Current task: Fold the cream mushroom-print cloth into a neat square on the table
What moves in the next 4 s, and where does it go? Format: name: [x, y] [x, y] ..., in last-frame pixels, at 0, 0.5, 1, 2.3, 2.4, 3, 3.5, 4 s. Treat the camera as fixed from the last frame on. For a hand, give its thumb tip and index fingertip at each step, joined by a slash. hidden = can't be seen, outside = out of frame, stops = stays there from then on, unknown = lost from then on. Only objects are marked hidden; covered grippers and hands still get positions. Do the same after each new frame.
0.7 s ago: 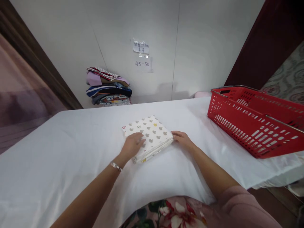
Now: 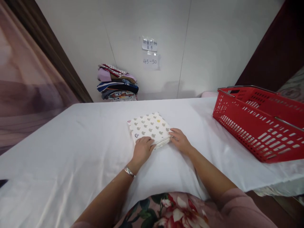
right hand: [172, 138]/[168, 134] [169, 138]/[165, 135] [170, 138]/[166, 137] [169, 137]/[164, 137] [168, 137]/[164, 137] [169, 137]/[165, 137] [168, 140]/[164, 139] [170, 139]/[167, 141]

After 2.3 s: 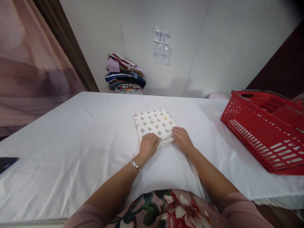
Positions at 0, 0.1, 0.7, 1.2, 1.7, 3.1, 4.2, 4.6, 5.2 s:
right hand: [175, 135]/[170, 134] [174, 135]/[170, 134] [175, 135]/[171, 134] [174, 138]/[170, 137] [176, 137]/[172, 139] [174, 138]/[170, 136] [173, 140]/[170, 138] [161, 143]/[158, 136] [164, 126]/[165, 121]

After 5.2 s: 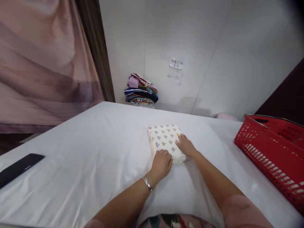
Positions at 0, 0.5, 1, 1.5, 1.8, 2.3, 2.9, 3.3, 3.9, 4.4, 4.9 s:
left hand: [171, 159]/[170, 161] [166, 154]/[166, 157] [147, 137]/[148, 131] [148, 133]/[149, 125] [148, 131]/[151, 126] [148, 130]/[151, 128] [148, 129]/[151, 128] [148, 129]/[150, 128] stops

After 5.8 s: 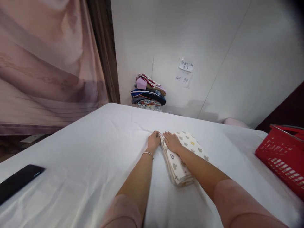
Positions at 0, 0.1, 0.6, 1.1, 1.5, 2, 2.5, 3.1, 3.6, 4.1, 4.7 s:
cream mushroom-print cloth: [183, 154] [183, 154] [185, 155] [182, 156] [181, 156] [187, 153] [186, 153] [182, 155] [182, 153] [180, 158] [187, 159]
left hand: [158, 136]/[160, 133] [158, 136]/[160, 132] [163, 135]/[161, 132] [163, 135]/[161, 132] [163, 136]/[161, 133] [163, 136]/[162, 133] [165, 131]/[163, 126] [173, 141]/[171, 135] [173, 140]/[171, 134] [176, 152]/[176, 144] [210, 194]/[209, 171]
right hand: [165, 139]/[163, 133] [165, 138]/[163, 133] [165, 138]/[163, 133] [178, 137]/[179, 132] [183, 139]/[183, 133] [167, 156]/[166, 146] [167, 156]/[166, 146] [185, 147]/[184, 140] [196, 145]/[196, 139] [204, 169]/[200, 158] [215, 178]/[203, 166]

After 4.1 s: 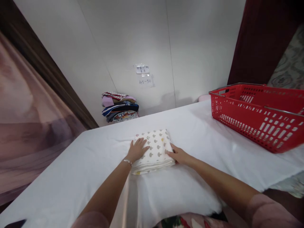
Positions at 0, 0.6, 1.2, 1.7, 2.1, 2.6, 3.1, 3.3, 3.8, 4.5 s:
left hand: [148, 147]/[148, 141] [175, 166]/[170, 149] [171, 162]/[170, 152] [170, 162]/[169, 152] [166, 163]/[170, 152] [166, 163]/[171, 154] [165, 165]/[169, 154] [159, 167]/[164, 156] [145, 170]/[150, 159] [145, 167]/[147, 163]
right hand: [168, 150]/[168, 143] [172, 152]/[168, 148] [173, 153]/[168, 148] [173, 156]/[168, 149] [174, 160]/[168, 149] [175, 159]/[169, 148] [173, 157]/[173, 144] [174, 157]/[174, 144] [174, 158]/[172, 146] [173, 161]/[170, 160]

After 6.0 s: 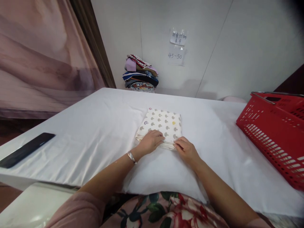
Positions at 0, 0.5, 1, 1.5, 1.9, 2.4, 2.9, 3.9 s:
left hand: [163, 141]/[165, 140] [162, 141]/[163, 142] [137, 133]/[136, 135] [137, 133]/[135, 136] [137, 135]/[136, 135] [136, 138]/[141, 135] [136, 137]/[139, 138] [151, 139]/[153, 138]

